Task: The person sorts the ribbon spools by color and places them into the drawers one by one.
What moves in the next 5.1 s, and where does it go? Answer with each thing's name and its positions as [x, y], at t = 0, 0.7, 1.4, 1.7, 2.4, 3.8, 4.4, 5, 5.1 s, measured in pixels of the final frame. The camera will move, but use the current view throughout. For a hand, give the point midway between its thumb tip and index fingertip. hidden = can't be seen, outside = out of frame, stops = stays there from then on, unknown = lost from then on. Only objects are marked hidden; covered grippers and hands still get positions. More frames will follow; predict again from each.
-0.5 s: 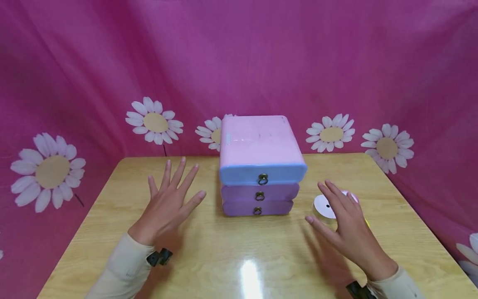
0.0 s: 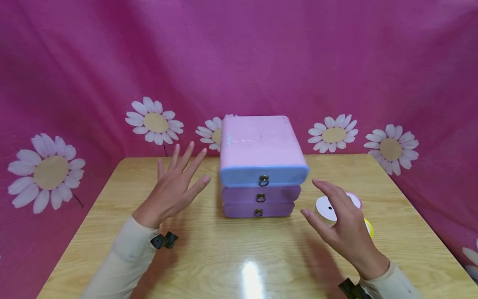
left hand: [211, 165] [221, 149] [239, 143] [242, 145] [242, 145] [241, 144] [240, 143] [238, 142] [237, 140]
right hand: [309, 196] [290, 191] [278, 187] [276, 186] [273, 186] [266, 185] [265, 184] [268, 187] [268, 188]

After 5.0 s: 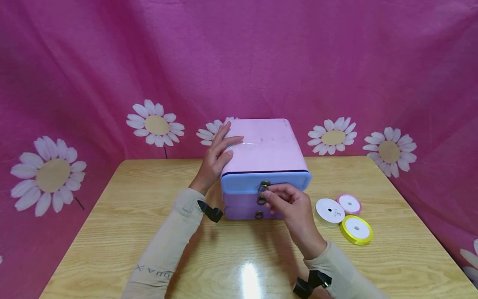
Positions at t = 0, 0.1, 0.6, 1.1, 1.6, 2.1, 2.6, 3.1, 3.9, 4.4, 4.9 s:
blue plastic drawer with ring pull: [267, 182] [266, 184] [268, 188] [268, 191] [267, 192] [268, 194] [269, 198] [270, 200] [270, 202] stops
left hand: [239, 145] [238, 142] [238, 132] stops
right hand: [269, 189] [269, 190] [271, 197] [271, 202] [272, 205] [271, 209] [273, 214] [274, 219] [277, 225] [279, 229] [281, 232]

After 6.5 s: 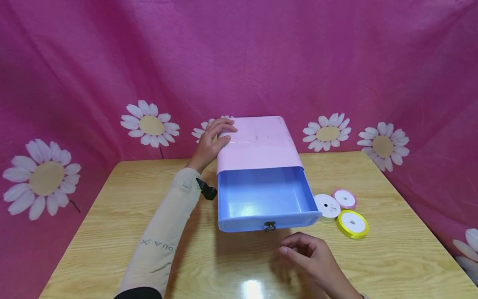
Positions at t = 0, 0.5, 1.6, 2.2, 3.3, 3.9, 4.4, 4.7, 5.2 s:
white ribbon spool: [327, 207] [327, 207] [327, 207] [327, 207] [324, 209] [324, 202] [327, 195] [330, 190] [333, 183]
right hand: [283, 242] [312, 226] [323, 204] [321, 206] [317, 208] [320, 202] [321, 196] [326, 192] [329, 185]

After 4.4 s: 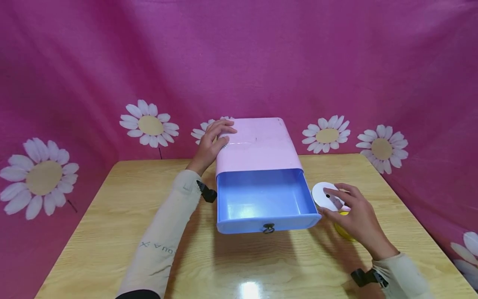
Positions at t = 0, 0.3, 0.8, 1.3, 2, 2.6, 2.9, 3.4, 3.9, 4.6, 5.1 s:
white ribbon spool: [327, 197] [330, 193] [333, 185] [335, 181] [327, 179] [309, 185] [300, 187] [291, 190] [284, 192] [277, 194] [270, 196]
right hand: [321, 198] [325, 194] [329, 187] [332, 183] [326, 184] [309, 190] [301, 192] [294, 198] [288, 197] [281, 199] [273, 200]

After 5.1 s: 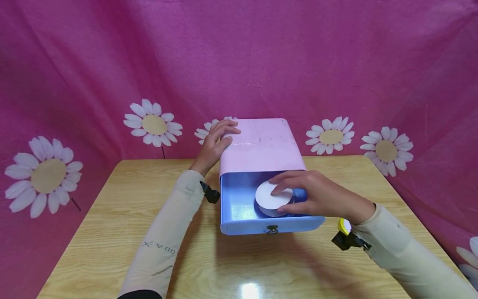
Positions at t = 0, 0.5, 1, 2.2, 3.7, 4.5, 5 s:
right hand: [277, 202] [278, 203] [278, 207] [285, 200] [305, 216] [296, 237] [289, 240]

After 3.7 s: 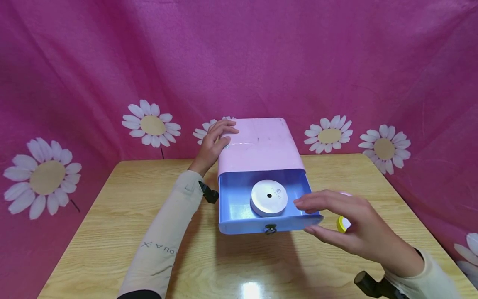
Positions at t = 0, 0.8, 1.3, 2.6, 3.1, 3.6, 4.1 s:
right hand: [303, 215] [294, 236] [288, 239] [277, 236] [275, 233] [275, 228] [275, 219]

